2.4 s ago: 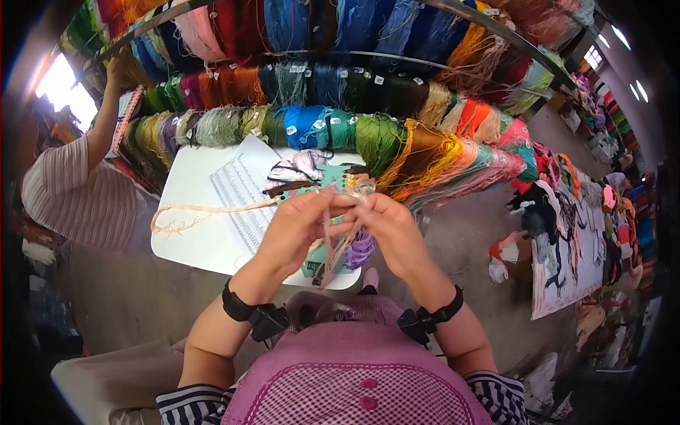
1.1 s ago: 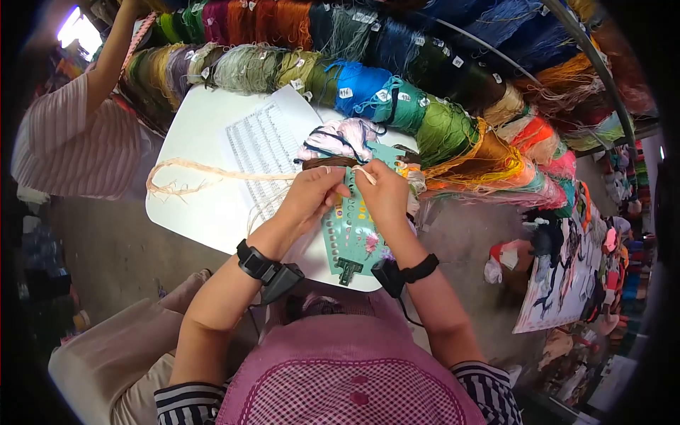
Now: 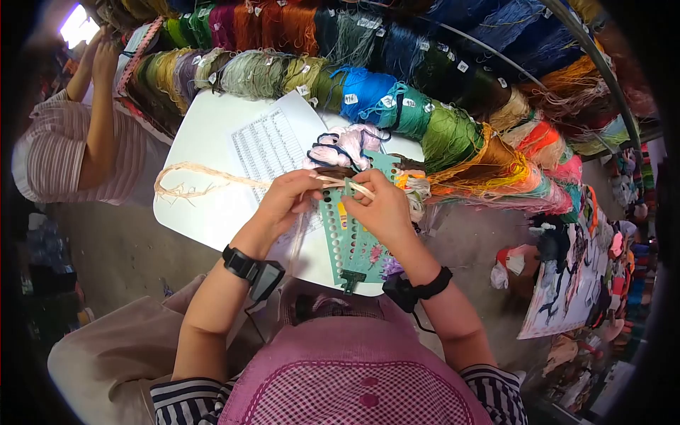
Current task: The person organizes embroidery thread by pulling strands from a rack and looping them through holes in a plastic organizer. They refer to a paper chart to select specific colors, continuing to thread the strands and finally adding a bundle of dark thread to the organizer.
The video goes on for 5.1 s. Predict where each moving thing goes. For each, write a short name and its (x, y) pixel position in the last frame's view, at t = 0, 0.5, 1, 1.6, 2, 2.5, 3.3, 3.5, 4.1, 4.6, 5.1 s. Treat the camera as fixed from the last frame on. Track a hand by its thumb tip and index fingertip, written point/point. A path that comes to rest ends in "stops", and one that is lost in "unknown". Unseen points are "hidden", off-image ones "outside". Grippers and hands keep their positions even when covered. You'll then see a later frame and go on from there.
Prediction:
teal plastic thread organizer: (357, 225) (363, 229) (361, 229) (365, 225) (361, 227) (367, 220) (407, 163) (370, 202) (384, 190) stops
peach thread bundle: (340, 185) (344, 196) (250, 189) (274, 142) (274, 142) (274, 142) (268, 198) (261, 192) (287, 203) stops
long peach thread bundle: (218, 173) (218, 173) (218, 173) (218, 173) (212, 169) (217, 174) (244, 222) (266, 256) (532, 266) (580, 285) (589, 255)
left hand: (318, 182)/(321, 183) (348, 201)/(348, 197) (167, 162)/(165, 180) (189, 135)/(201, 151) (249, 173)/(245, 163) (268, 229)/(257, 206) (254, 223)/(248, 209) (227, 216)/(282, 224) (569, 261)/(556, 222) (584, 285)/(600, 255) (592, 255)/(604, 227)
right hand: (347, 199)/(359, 185) (349, 189)/(369, 178) (339, 202)/(364, 185) (343, 203)/(362, 185) (340, 209)/(358, 192) (383, 210)/(397, 197) (452, 148)/(461, 114) (387, 191)/(397, 166) (522, 271)/(518, 267) (578, 292)/(573, 287) (582, 262)/(578, 259)

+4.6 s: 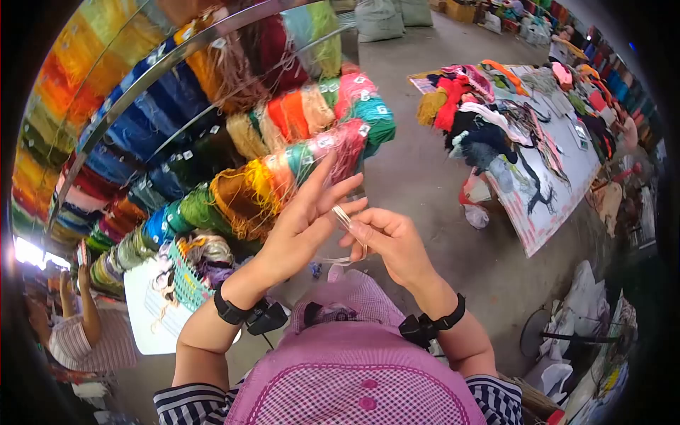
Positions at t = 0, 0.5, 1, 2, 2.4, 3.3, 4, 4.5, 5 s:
long peach thread bundle: (342, 218) (348, 164) (438, 204) (378, 118) (374, 118) (327, 111) (333, 101) (344, 99) (333, 107)
left hand: (337, 216)/(333, 154) (345, 162)/(342, 112) (310, 107)/(308, 108) (311, 98)/(312, 101) (308, 101)/(311, 106) (318, 104)/(326, 109) (318, 104)/(324, 107) (320, 99)/(314, 102) (333, 125)/(335, 127)
right hand: (357, 225)/(346, 226) (358, 179)/(352, 182) (513, 208)/(511, 206) (380, 119)/(368, 115) (376, 118)/(363, 115) (328, 111)/(321, 114) (340, 104)/(335, 109) (351, 103)/(352, 108) (334, 111)/(331, 116)

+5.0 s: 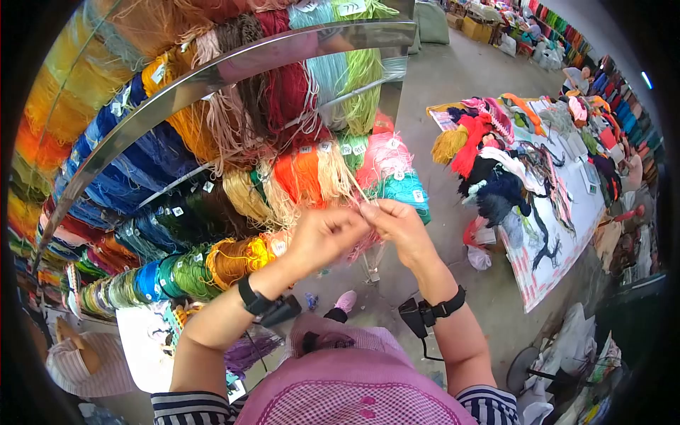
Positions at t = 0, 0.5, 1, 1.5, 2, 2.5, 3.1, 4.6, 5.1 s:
teal plastic thread organizer: (175, 319) (175, 319) (175, 319) (206, 359) (203, 367) (205, 366) (199, 368) (200, 370) (196, 372)
long peach thread bundle: (367, 207) (484, 285) (415, 278) (196, 325) (203, 338) (202, 337) (197, 341) (153, 343) (153, 343)
left hand: (363, 230)/(364, 230) (210, 290)/(220, 284) (123, 361)/(127, 352) (168, 355)/(175, 350) (171, 356)/(177, 351) (169, 351)/(176, 351) (164, 363)/(167, 347) (132, 367)/(129, 361) (176, 381)/(182, 376)
right hand: (366, 209)/(360, 212) (546, 305)/(545, 308) (404, 300)/(407, 292) (173, 345)/(179, 345) (179, 357)/(178, 352) (179, 359)/(179, 347) (181, 354)/(180, 339) (191, 366)/(191, 354) (199, 383)/(196, 365)

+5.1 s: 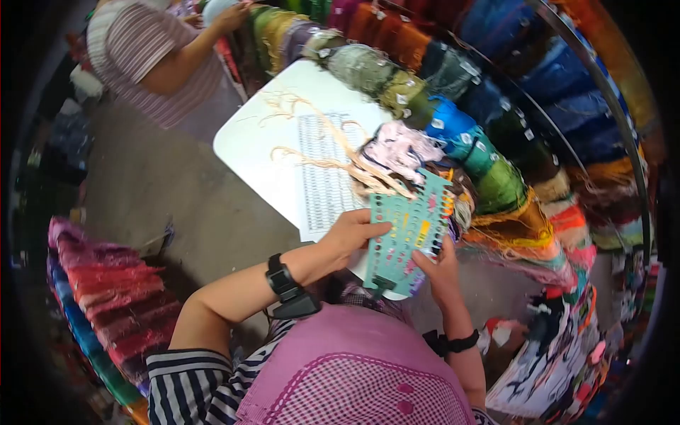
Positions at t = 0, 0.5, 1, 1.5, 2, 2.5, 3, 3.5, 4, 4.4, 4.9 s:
teal plastic thread organizer: (404, 234) (489, 205) (509, 219) (528, 232) (414, 228) (441, 247) stops
peach thread bundle: (327, 165) (338, 172) (539, 163) (438, 160) (383, 175) (420, 193) hidden hidden hidden hidden hidden
long peach thread bundle: (340, 138) (373, 130) (489, 127) (452, 146) (397, 163) (432, 191) hidden hidden hidden hidden hidden
pale pink thread strands: hidden hidden hidden hidden hidden hidden (551, 280) (561, 267) (554, 286) (548, 285) (553, 298)
printed paper chart: (331, 175) (341, 174) (337, 170) (333, 166) (342, 159) (367, 158) stops
left hand: (392, 225)/(394, 225) (315, 221)/(318, 201) (304, 218)/(306, 195) (318, 223)/(327, 201) (323, 218)/(337, 197) (396, 246)/(404, 233) (535, 324)/(534, 317) (556, 310)/(548, 311) (555, 294)/(547, 297) (547, 294)/(540, 297) (545, 289)/(537, 293)
right hand: (412, 253)/(425, 233) (505, 224)/(514, 196) (627, 280)/(626, 249) (554, 255)/(556, 229) (427, 238)/(427, 226) (483, 260)/(487, 257) (549, 283)/(547, 282) (564, 268)/(557, 271) (562, 281)/(560, 280) (556, 275)/(555, 274) (550, 298)/(546, 298)

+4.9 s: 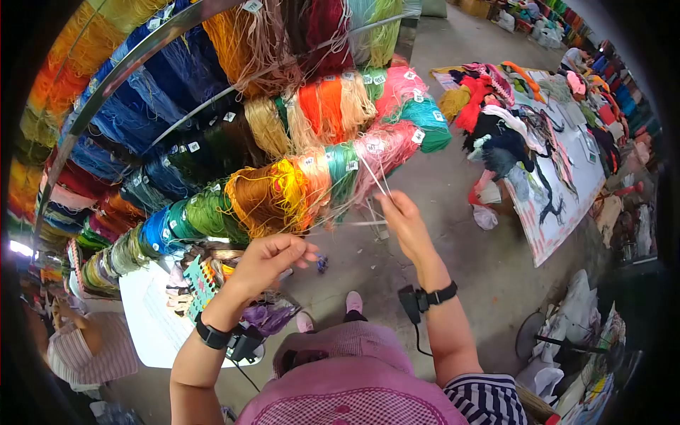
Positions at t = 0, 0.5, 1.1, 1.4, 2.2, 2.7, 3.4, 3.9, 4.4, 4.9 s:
teal plastic thread organizer: (204, 287) (204, 287) (204, 287) (204, 287) (204, 287) (204, 287) (204, 287) (204, 287) (204, 287) (208, 322)
pale pink thread strands: (374, 202) (445, 287) (248, 402) (212, 384) (333, 399) (284, 415) outside (181, 286) (310, 246) (184, 303)
left hand: (302, 247)/(315, 250) (188, 268)/(200, 269) (236, 401)/(253, 393) (206, 387)/(222, 382) (207, 283)/(215, 285) (263, 407)/(275, 399) outside/(283, 404) (134, 275)/(139, 276) (139, 306)/(151, 311) (184, 320)/(184, 311)
right hand: (383, 198)/(380, 202) (521, 334)/(520, 341) outside/(243, 416) (200, 405)/(208, 399) outside outside outside (305, 318)/(322, 319) (358, 132)/(358, 140) (186, 307)/(186, 305)

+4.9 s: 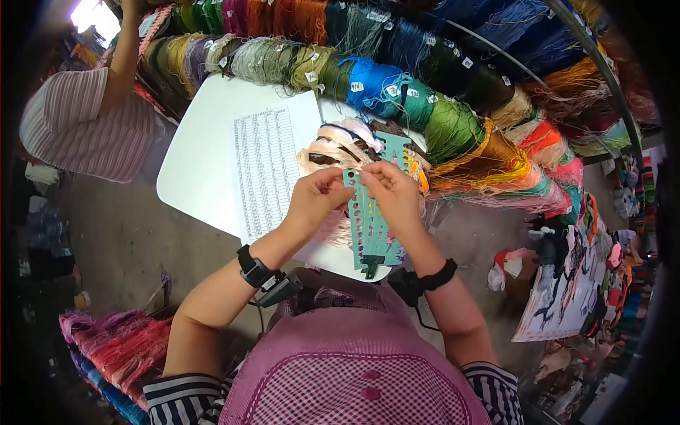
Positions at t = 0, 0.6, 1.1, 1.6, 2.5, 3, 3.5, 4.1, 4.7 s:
teal plastic thread organizer: (374, 212) (380, 216) (385, 210) (400, 205) (394, 209) stops
pale pink thread strands: (359, 172) (347, 182) (318, 182) (237, 169) hidden hidden hidden hidden hidden
pale pink thread strands: hidden hidden hidden hidden (543, 203) (544, 209) (542, 206) (537, 208) (442, 375)
left hand: (352, 191)/(354, 180) (319, 179)/(324, 178) (284, 185)/(282, 184) (134, 160)/(141, 161) (257, 150)/(260, 146) (259, 158)/(262, 156) (286, 161)/(289, 160) (304, 160)/(306, 161) (300, 147)/(305, 146)
right hand: (365, 179)/(364, 176) (352, 194)/(363, 173) (350, 198)/(366, 170) (356, 194)/(380, 170) (543, 201)/(545, 203) (542, 207)/(545, 208) (540, 210)/(541, 210) (536, 214)/(534, 211) (462, 392)/(458, 395)

